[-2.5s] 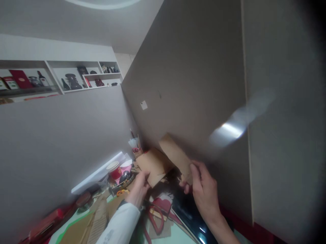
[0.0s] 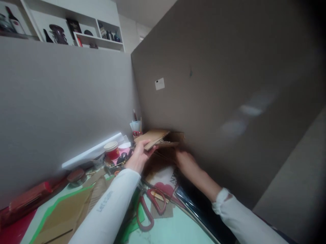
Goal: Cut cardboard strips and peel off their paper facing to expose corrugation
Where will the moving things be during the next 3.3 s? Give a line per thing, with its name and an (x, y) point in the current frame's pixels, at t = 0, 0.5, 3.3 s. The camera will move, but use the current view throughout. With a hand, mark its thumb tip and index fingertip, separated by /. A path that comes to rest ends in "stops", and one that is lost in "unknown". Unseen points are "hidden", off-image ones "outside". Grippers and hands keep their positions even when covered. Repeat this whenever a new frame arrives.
smooth tan cardboard sheet: (152, 138) (151, 139) (149, 183)
small corrugated cardboard piece: (167, 155) (174, 156) outside
left hand: (148, 136)/(150, 137) (145, 138)/(147, 139) (137, 189)/(137, 184)
right hand: (174, 162)/(176, 156) (184, 159)/(186, 156) (212, 243)/outside

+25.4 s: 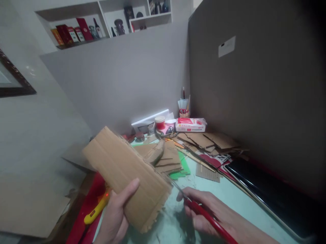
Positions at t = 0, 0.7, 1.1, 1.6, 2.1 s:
red-handled scissors: (196, 207) (195, 208) (197, 211) (199, 209) (201, 213)
long rectangular cardboard piece: (127, 178) (135, 182) (137, 183) (140, 184) (140, 184)
left hand: (138, 179)/(132, 169) (144, 183)/(135, 177) (146, 184)/(137, 179) (153, 187)/(140, 179) (151, 187)/(147, 181)
right hand: (187, 223)/(184, 213) (189, 217)/(194, 228) (187, 217)/(190, 226) (186, 223)/(195, 224) (190, 216)/(196, 229)

